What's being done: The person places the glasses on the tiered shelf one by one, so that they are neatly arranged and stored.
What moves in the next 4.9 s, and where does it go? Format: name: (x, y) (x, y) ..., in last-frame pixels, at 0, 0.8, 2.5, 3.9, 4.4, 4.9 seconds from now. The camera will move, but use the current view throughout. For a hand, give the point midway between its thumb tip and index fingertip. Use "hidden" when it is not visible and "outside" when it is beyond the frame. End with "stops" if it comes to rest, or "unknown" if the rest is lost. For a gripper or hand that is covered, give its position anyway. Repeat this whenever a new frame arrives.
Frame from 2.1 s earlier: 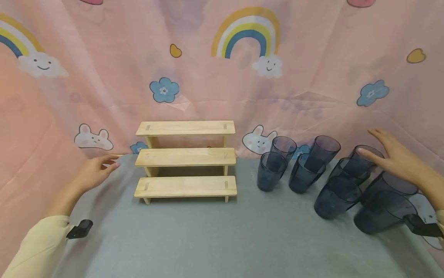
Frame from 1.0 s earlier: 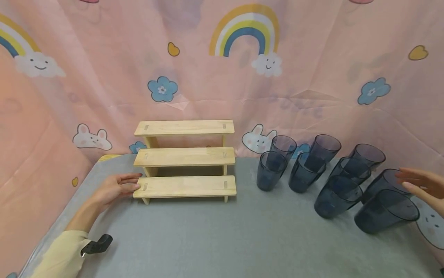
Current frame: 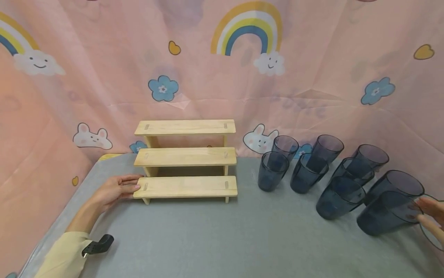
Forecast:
translucent purple glass: (388, 213) (389, 214) (395, 169) (308, 136) (288, 128) (268, 118)
right hand: (422, 202) (403, 207) (411, 154) (319, 125) (298, 117) (278, 106)

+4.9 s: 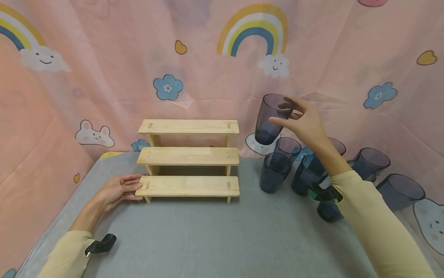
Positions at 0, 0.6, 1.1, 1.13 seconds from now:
translucent purple glass: (273, 119) (245, 114) (214, 112) (212, 111)
right hand: (282, 108) (255, 104) (221, 102) (219, 102)

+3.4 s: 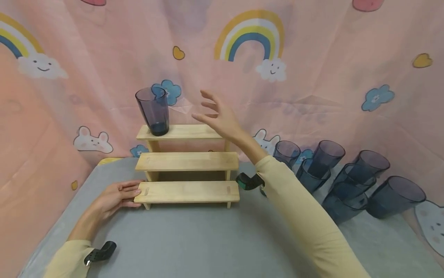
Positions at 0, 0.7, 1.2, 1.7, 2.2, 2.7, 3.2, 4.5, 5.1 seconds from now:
translucent purple glass: (395, 197) (395, 197) (395, 197) (395, 197) (395, 197) (395, 197) (395, 197) hidden (379, 147)
right hand: (203, 104) (253, 120) (286, 132) (324, 142) (372, 156) (415, 183) (406, 193) unknown

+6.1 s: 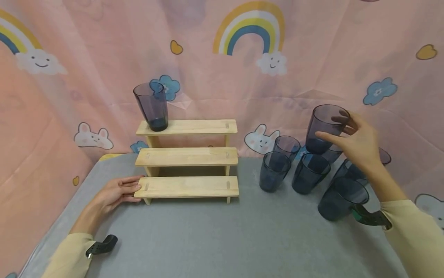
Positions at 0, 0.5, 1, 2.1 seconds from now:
translucent purple glass: (326, 129) (296, 123) (268, 116) (208, 107)
right hand: (333, 121) (302, 115) (275, 108) (215, 98)

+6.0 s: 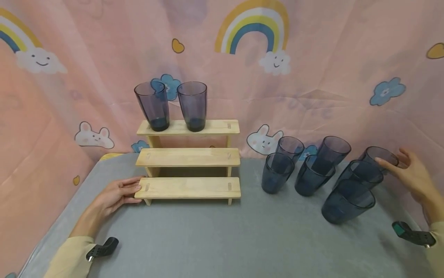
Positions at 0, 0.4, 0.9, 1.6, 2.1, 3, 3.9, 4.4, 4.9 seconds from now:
translucent purple glass: (375, 164) (375, 165) (378, 164) (391, 143) (372, 127) (318, 115) (265, 110) (241, 107) (231, 107)
right hand: (396, 154) (382, 159) (384, 159) (403, 133) (383, 116) (330, 103) (274, 101) (250, 98) (240, 97)

